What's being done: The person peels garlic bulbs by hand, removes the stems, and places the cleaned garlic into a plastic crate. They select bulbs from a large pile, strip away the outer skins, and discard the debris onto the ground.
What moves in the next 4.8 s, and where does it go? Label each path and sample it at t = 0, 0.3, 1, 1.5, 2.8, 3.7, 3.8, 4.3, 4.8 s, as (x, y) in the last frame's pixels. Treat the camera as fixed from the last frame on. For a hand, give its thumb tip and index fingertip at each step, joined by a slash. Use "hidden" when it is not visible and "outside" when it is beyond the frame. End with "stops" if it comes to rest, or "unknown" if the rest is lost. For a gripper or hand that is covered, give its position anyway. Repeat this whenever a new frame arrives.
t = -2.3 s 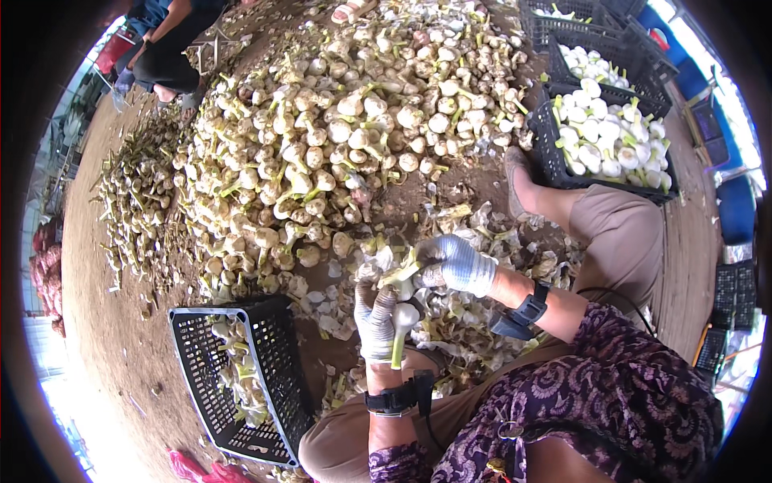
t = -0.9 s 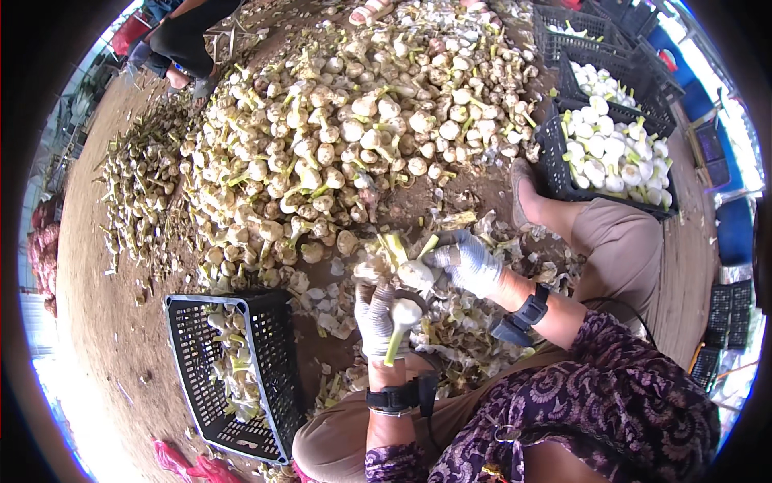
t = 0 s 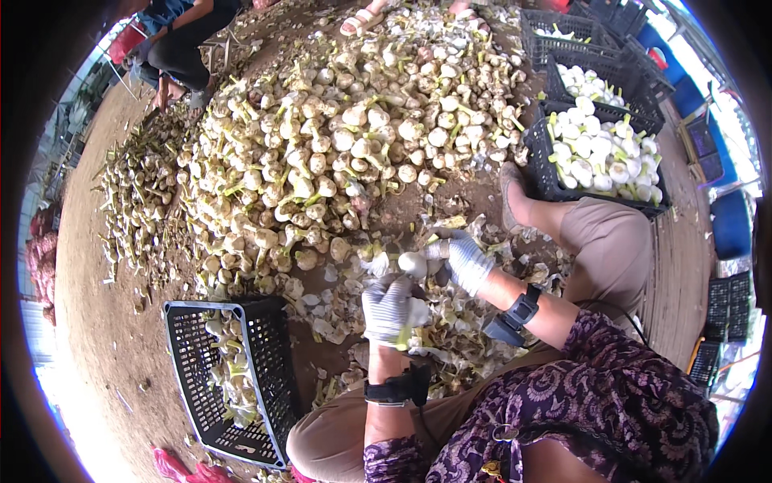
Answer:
peeled garlic bulb with green stem: (416, 312) (382, 289) (612, 77) hidden hidden hidden hidden hidden hidden
white garlic bulb with stem: (413, 263) (435, 267) (629, 86) hidden hidden hidden hidden hidden hidden
garlic bulb with thick green stem: hidden hidden hidden hidden (362, 255) (358, 269) (352, 268) (354, 254) (371, 264)
left hand: (405, 278)/(411, 281) (348, 266)/(369, 260) (368, 245)/(378, 235) (198, 376)/(198, 351) (370, 258)/(355, 250) (340, 263)/(357, 266) (336, 264)/(357, 266) (349, 257)/(344, 254) (346, 262)/(334, 254)
right hand: (426, 248)/(422, 247) (445, 248)/(434, 237) (600, 96)/(602, 90) (438, 152)/(431, 149) (367, 245)/(359, 229) (369, 257)/(351, 252) (364, 257)/(347, 242) (372, 225)/(371, 228) (374, 254)/(370, 252)

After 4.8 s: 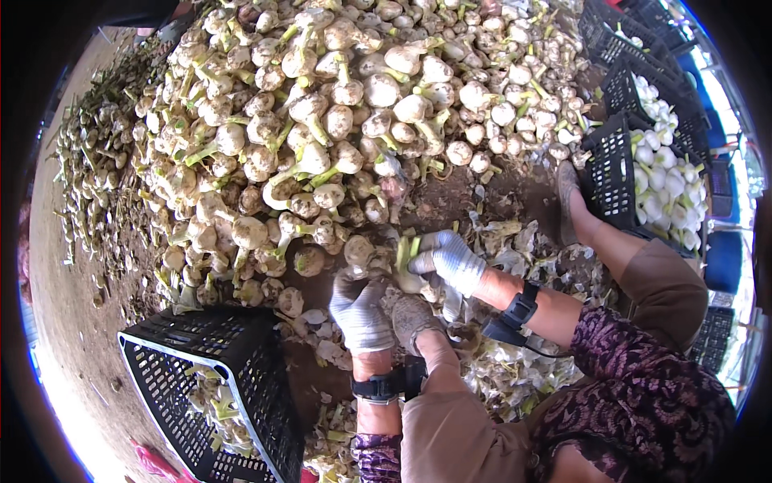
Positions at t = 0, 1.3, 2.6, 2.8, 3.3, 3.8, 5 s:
garlic bulb with thick green stem: (409, 280) (349, 311) (394, 322) (401, 324) (400, 320) (400, 318) hidden
small garlic bulb with thin stem: hidden hidden (407, 292) (403, 299) (395, 293) (387, 286) (405, 255)
left hand: (378, 280)/(362, 268) (329, 297)/(348, 280) (421, 293)/(394, 274) (383, 294)/(407, 290) (391, 296)/(396, 291) (396, 290)/(385, 273) (405, 277)/(400, 275)
right hand: (416, 266)/(408, 261) (409, 281)/(393, 266) (421, 279)/(402, 253) (429, 278)/(397, 259) (416, 281)/(403, 269) (408, 280)/(397, 268) (423, 247)/(418, 246)

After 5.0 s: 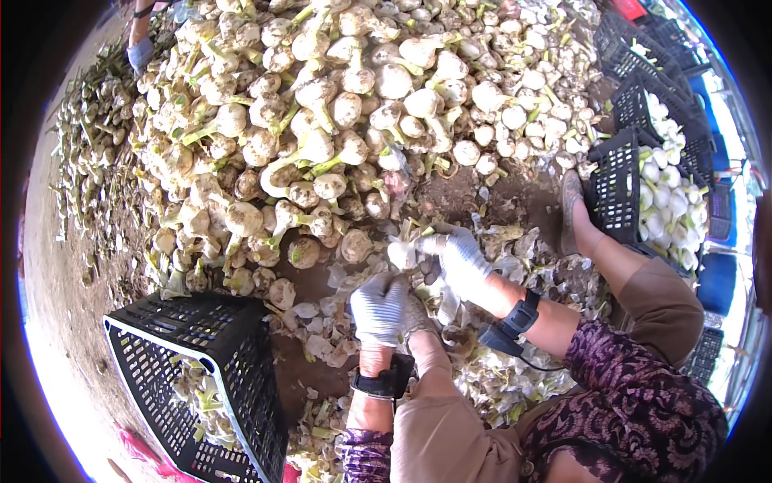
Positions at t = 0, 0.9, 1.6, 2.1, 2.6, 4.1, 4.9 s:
small garlic bulb with thin stem: (403, 254) (403, 271) (419, 252) (431, 267) hidden hidden hidden
left hand: (401, 276)/(396, 274) (389, 287)/(395, 283) (389, 276)/(400, 274) (389, 234)/(411, 231) (469, 328)/(470, 317) (428, 263)/(398, 237) (416, 267)/(392, 243)
right hand: (422, 247)/(417, 246) (415, 264)/(410, 254) (438, 242)/(433, 240) (440, 286)/(424, 271) (691, 121)/(693, 121) (423, 242)/(414, 214) (411, 251)/(403, 213)

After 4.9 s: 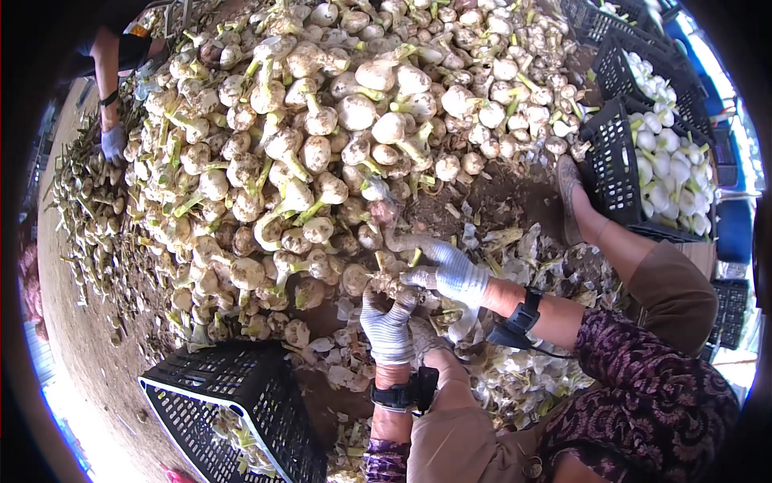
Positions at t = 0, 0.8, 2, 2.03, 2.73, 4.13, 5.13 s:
small garlic bulb with green stem: (388, 283) (395, 289) (404, 269) (405, 267) hidden (408, 318) (401, 320)
left hand: (413, 293)/(389, 271) (396, 292)/(390, 279) (419, 310)/(415, 296) (417, 314)/(416, 301) (394, 338)/(395, 335) (410, 291)/(394, 272) (411, 297)/(385, 280)
right hand: (407, 278)/(393, 242) (418, 290)/(396, 264) (415, 248)/(413, 249) (418, 247)/(416, 248) (385, 278)/(371, 258) (406, 273)/(398, 254) (410, 282)/(392, 257)

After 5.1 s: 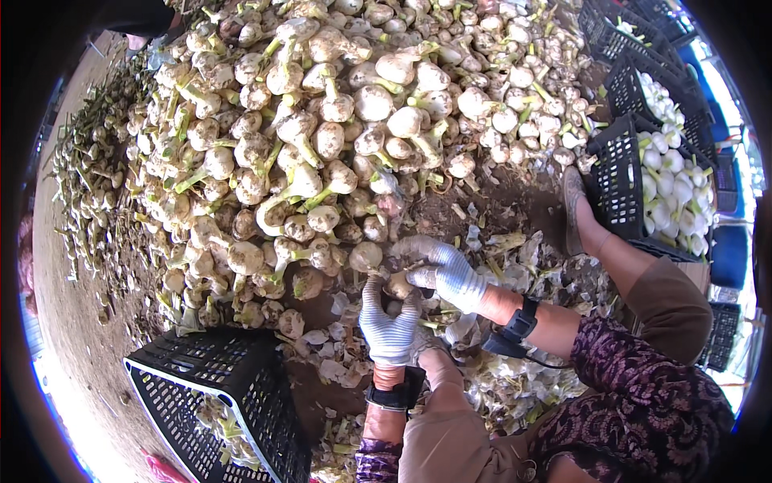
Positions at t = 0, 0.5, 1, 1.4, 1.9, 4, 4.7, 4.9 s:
small garlic bulb with green stem: (401, 317) (397, 318) (391, 333) (395, 321) (391, 322) hidden hidden hidden
small dirty garlic bulb: (399, 285) (392, 286) (394, 304) (388, 288) (416, 286) hidden hidden hidden
large round garlic bulb: (365, 257) (365, 257) (365, 257) (365, 257) (365, 257) (365, 257) (377, 289) (381, 294)
left hand: (413, 295)/(388, 275) (386, 295)/(390, 281) (373, 302)/(394, 300) (379, 297)/(387, 285) (393, 299)/(385, 288) (451, 328)/(456, 319) (398, 295)/(358, 270) (396, 299)/(361, 273)
right hand: (413, 279)/(397, 253) (409, 288)/(396, 259) (414, 282)/(399, 278) (441, 239)/(428, 228) (429, 279)/(420, 270) (512, 165)/(502, 159) (387, 253)/(377, 240) (385, 282)/(377, 253)

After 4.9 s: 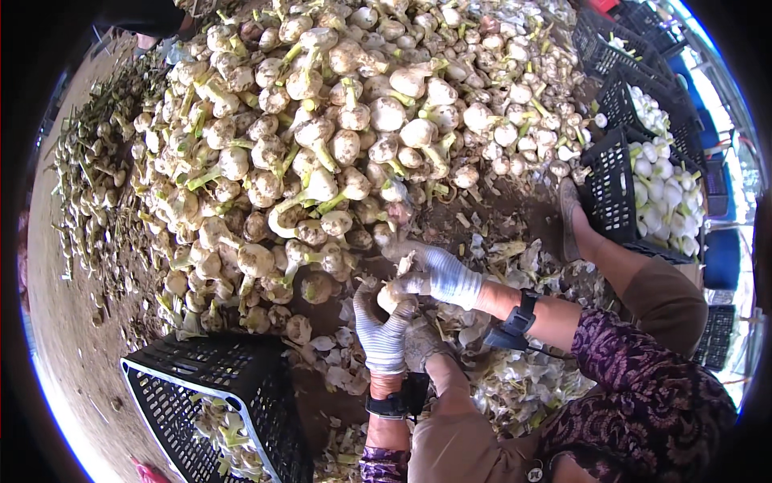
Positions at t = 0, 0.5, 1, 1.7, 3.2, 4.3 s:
large round garlic bulb: (393, 297) (397, 301) (397, 300) (389, 300) (462, 236) (472, 253)
left hand: (408, 302)/(371, 278) (424, 307)/(381, 289) (424, 307)/(381, 290) (374, 307)/(384, 284) (433, 324)/(434, 312) (449, 268)/(452, 268)
right hand: (397, 285)/(387, 258) (410, 289)/(392, 258) (400, 284)/(390, 261) (408, 295)/(389, 254) (482, 221)/(473, 224) (494, 234)/(486, 234)

